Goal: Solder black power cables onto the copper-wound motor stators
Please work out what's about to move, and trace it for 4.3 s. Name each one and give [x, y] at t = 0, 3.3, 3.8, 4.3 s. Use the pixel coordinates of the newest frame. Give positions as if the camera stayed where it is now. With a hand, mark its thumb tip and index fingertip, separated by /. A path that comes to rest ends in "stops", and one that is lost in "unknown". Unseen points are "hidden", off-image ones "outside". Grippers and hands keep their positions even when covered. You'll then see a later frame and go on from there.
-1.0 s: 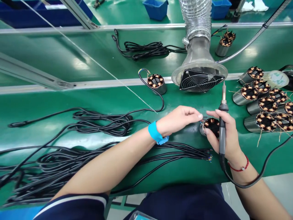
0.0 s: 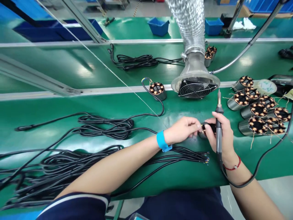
soldering iron: [219, 128] hidden hidden [232, 115]
left hand: [202, 126]/[200, 132] [172, 137]/[170, 140] unknown

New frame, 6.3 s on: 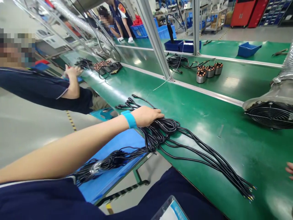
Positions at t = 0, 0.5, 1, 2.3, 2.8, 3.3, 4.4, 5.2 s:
soldering iron: hidden outside hidden [268, 171] [274, 170] [274, 169] outside outside
copper-wound motor stator: hidden hidden hidden [252, 157] [261, 157] [264, 156] [267, 155] [267, 155]

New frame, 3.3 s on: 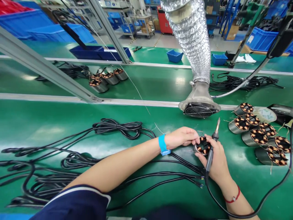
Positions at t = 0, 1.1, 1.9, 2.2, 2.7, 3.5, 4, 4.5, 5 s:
soldering iron: [212, 152] [235, 166] [226, 162] [220, 160] [219, 164] [227, 171] stops
left hand: [200, 134]/[195, 143] [187, 159]/[185, 160] [190, 157]/[186, 156] [194, 149]/[192, 163] [201, 159]/[196, 166] [191, 136]/[191, 138] stops
right hand: [197, 152]/[204, 139] [215, 159]/[225, 144] [208, 157]/[216, 144] [202, 155]/[211, 140] [201, 159]/[209, 146] [217, 161]/[216, 156] [215, 159]/[216, 154] stops

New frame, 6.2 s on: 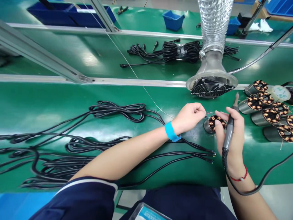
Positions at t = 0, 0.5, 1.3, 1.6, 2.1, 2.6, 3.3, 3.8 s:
soldering iron: [229, 130] [228, 127] [244, 151] [241, 160] [239, 161] [239, 159] [227, 138] [231, 139]
black power cable: [118, 111] [113, 109] [120, 111] [123, 112] [124, 113] [125, 113] [119, 112] [118, 112]
left hand: [203, 113]/[204, 116] [208, 116]/[208, 121] [201, 121]/[201, 126] [201, 122]/[202, 125] [200, 121]/[201, 125] [202, 121]/[202, 124] [203, 121]/[205, 125] [208, 124]/[212, 126]
right hand: [216, 122]/[224, 109] [212, 121]/[224, 109] [230, 143]/[237, 132] [228, 152]/[229, 145] [225, 151]/[226, 146] [224, 149]/[229, 141] [214, 129]/[222, 115] [213, 126]/[227, 112]

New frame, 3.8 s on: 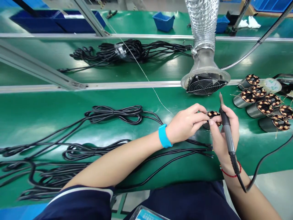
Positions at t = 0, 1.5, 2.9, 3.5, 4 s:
soldering iron: [227, 131] [239, 161] [232, 140] [220, 122] [227, 124]
copper-wound motor stator: [212, 120] [213, 120] [213, 120] [209, 124] [211, 128]
left hand: [205, 119]/[208, 121] [200, 121]/[202, 125] [200, 120]/[203, 124] [204, 113]/[197, 119] [212, 119]/[204, 122]
right hand: [210, 121]/[222, 106] [225, 153]/[226, 143] [218, 130]/[223, 114] [211, 119]/[210, 110] [216, 121]/[220, 109]

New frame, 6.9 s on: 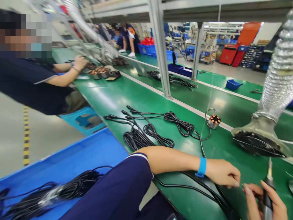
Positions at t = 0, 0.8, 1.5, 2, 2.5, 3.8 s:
soldering iron: [268, 189] outside outside [264, 199] [257, 195] [259, 195]
copper-wound motor stator: hidden outside outside [245, 181] [245, 183] [250, 184]
left hand: [236, 189]/[234, 187] [215, 177]/[216, 178] [232, 165]/[226, 171] [236, 163]/[234, 170] [249, 165]/[245, 170] [244, 181]/[237, 190]
right hand: [244, 188]/[255, 180] outside outside [244, 190]/[251, 180] [236, 187]/[248, 175] [240, 186]/[252, 174]

